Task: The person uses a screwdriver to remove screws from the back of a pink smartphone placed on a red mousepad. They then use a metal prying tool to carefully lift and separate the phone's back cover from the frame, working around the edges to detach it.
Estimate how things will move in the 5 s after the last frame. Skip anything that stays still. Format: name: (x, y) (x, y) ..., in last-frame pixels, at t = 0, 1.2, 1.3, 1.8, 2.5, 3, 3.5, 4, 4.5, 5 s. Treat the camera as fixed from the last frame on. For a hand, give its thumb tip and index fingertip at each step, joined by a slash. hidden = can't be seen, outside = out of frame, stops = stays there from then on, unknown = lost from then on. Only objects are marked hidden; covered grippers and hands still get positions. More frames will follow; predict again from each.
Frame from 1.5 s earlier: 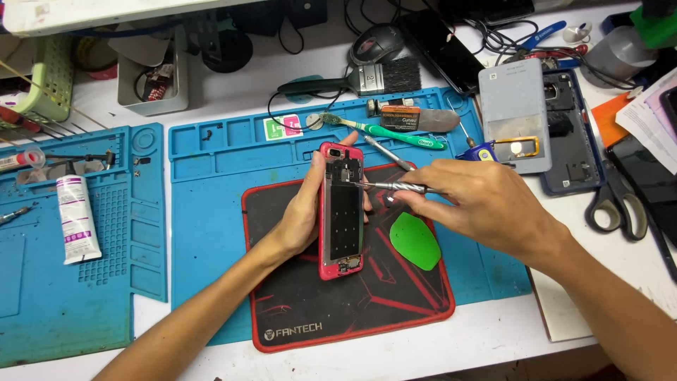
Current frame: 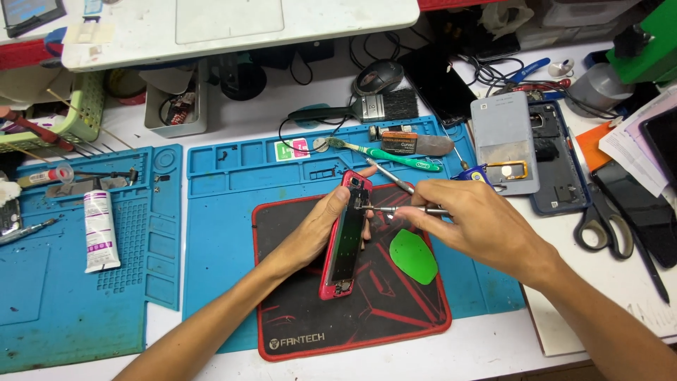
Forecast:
pink smartphone: (346, 235) (345, 232) (345, 233) (320, 214) (358, 253) (378, 288) stops
silver precision screwdriver: (410, 211) (413, 218) (413, 216) (418, 192) (403, 194) (405, 192) (407, 183) (381, 174) (358, 168) (341, 152)
left hand: (342, 189)/(374, 165) (339, 181)/(375, 170) (337, 180)/(374, 169) (287, 159)/(338, 144) (355, 202)/(371, 182) (364, 208)/(354, 198) (360, 212)/(359, 209) (323, 174)/(325, 173) (321, 182)/(318, 180) (276, 153)/(283, 141)
right hand: (403, 217)/(421, 216) (410, 234)/(408, 203) (408, 223)/(404, 212) (414, 202)/(412, 191) (401, 200)/(392, 187) (396, 191)/(389, 182) (402, 191)/(396, 178) (375, 180)/(369, 165) (357, 176)/(348, 159) (344, 160)/(333, 144)

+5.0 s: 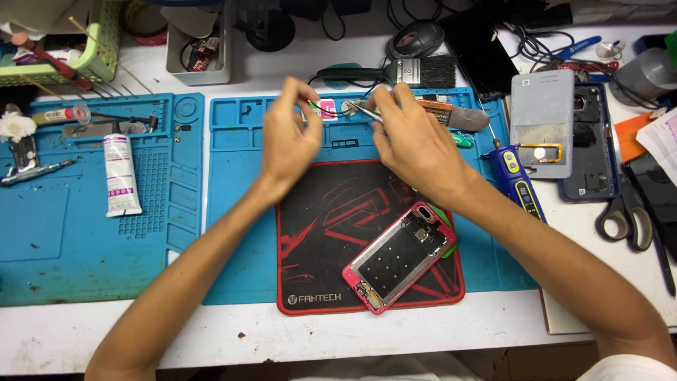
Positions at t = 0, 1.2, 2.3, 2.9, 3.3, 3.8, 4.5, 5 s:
silver precision screwdriver: (379, 117) (298, 129) (305, 122) (312, 116) (311, 119) (304, 134) (306, 125) (308, 126)
left hand: (309, 112)/(318, 99) (277, 129)/(278, 131) (249, 129)/(255, 133) (231, 136)/(237, 127) (252, 125)/(253, 124) (273, 139)/(274, 137) (235, 130)/(237, 132) (249, 130)/(254, 127)
right hand: (381, 126)/(371, 108) (303, 134)/(289, 117) (312, 124)/(291, 101) (316, 121)/(299, 91) (315, 124)/(297, 95) (309, 137)/(286, 106) (310, 130)/(292, 103) (311, 130)/(293, 101)

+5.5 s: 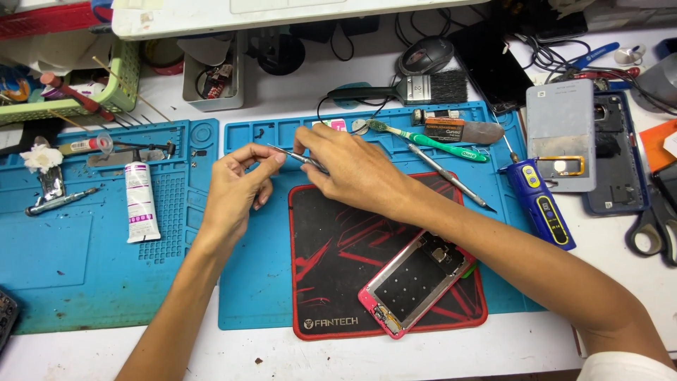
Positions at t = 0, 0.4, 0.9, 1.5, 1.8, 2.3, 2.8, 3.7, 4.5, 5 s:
pink smartphone: (417, 282) (417, 282) (417, 282) (417, 282) (417, 282) (417, 282) (417, 282) (417, 282) (417, 282) (438, 284)
silver precision screwdriver: (308, 161) (309, 154) (346, 124) (415, 145) (460, 194) (443, 203) (461, 194) (472, 184) (488, 168) (469, 177)
left hand: (285, 156)/(285, 155) (270, 157)/(268, 155) (254, 163)/(248, 163) (273, 155)/(271, 155) (310, 173)/(304, 174) (383, 219)/(380, 202) (417, 190)/(413, 186) (358, 155)/(359, 156) (437, 284)/(430, 221) (456, 311)/(434, 243)
right hand: (310, 167)/(292, 133) (312, 160)/(294, 126) (333, 125)/(333, 122) (403, 152)/(405, 143) (450, 203)/(447, 197) (436, 214)/(429, 200) (457, 200)/(444, 180) (458, 194)/(455, 173) (480, 178)/(484, 163) (462, 186)/(465, 168)

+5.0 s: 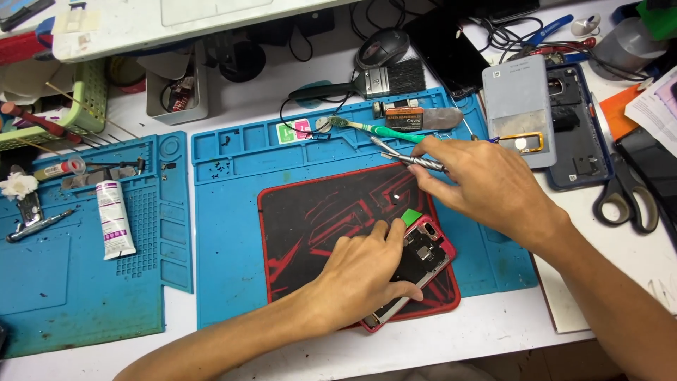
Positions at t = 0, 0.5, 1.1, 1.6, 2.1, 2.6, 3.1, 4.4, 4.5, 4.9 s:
pink smartphone: (407, 272) (367, 191) (358, 189) (360, 189) (362, 190) (359, 187) (357, 190) (351, 193) stops
silver precision screwdriver: (423, 163) (446, 142) (431, 168) (432, 170) (431, 181) (431, 183) (428, 181) (423, 186) stops
left hand: (424, 297)/(399, 232) (379, 182)/(375, 146) (347, 161)/(362, 146) (362, 178)/(370, 156) (370, 192)/(395, 184) (367, 191)/(391, 183) (362, 193)/(388, 184) (363, 191)/(372, 141) (363, 190)/(368, 138) (360, 196)/(369, 142)
right hand: (416, 173)/(419, 155) (433, 147)/(435, 134) (419, 179)/(418, 160) (428, 182)/(421, 157) (429, 179)/(468, 200) (420, 196)/(443, 177) (420, 194)/(438, 179) (415, 184)/(432, 192) (409, 194)/(434, 189) (415, 203)/(432, 178)

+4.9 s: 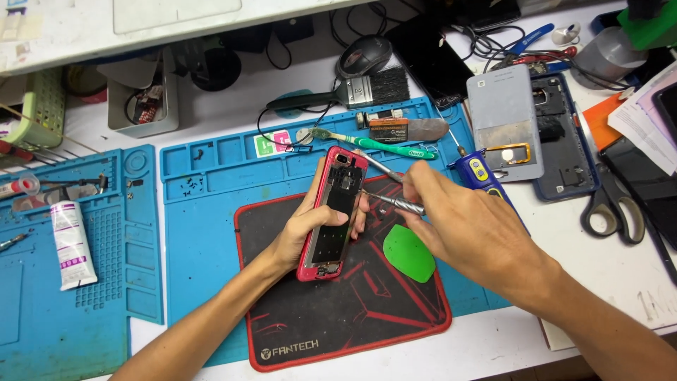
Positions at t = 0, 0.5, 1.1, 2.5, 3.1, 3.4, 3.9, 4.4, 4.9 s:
pink smartphone: (333, 215) (332, 216) (339, 224) (344, 232) (351, 254) (349, 262) (348, 261) (346, 260) (351, 236)
silver precision screwdriver: (407, 206) (400, 203) (406, 202) (404, 186) (407, 159) (354, 157) (338, 157) (343, 143) (437, 136)
left hand: (343, 218)/(352, 157) (340, 224)/(347, 156) (347, 218)/(342, 159) (361, 221)/(376, 215) (371, 253)/(393, 220) (369, 264)/(392, 230) (369, 267)/(389, 235) (366, 263)/(387, 232) (367, 222)/(371, 163)
right hand: (402, 221)/(420, 195) (402, 207)/(418, 203) (414, 214)/(409, 193) (398, 192)/(377, 168) (396, 169)/(405, 158) (347, 164)/(344, 142) (333, 158)/(324, 152) (344, 147)/(336, 145) (437, 146)/(436, 124)

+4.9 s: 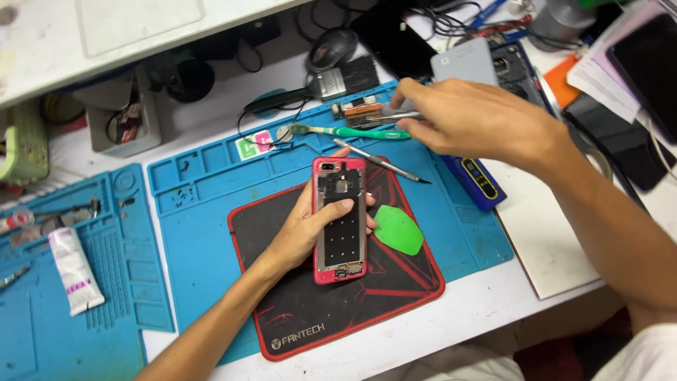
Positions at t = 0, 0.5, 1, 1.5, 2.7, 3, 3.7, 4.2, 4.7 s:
silver precision screwdriver: (406, 115) (399, 153) (379, 147) (382, 144) (377, 150) (384, 150) (381, 149) (381, 154) (375, 153)
left hand: (352, 204)/(349, 149) (350, 207)/(333, 146) (349, 203)/(336, 152) (348, 203)/(335, 152) (347, 205)/(343, 162) (349, 209)/(347, 165) (349, 205)/(349, 176) (349, 207)/(346, 166) (345, 205)/(339, 155)
right hand: (407, 125)/(404, 104) (392, 166)/(382, 151) (373, 160)/(374, 155) (366, 157)/(370, 148) (362, 145)/(401, 158) (363, 163)/(403, 155) (363, 146)/(399, 153) (373, 173)/(380, 146) (366, 153)/(401, 156)

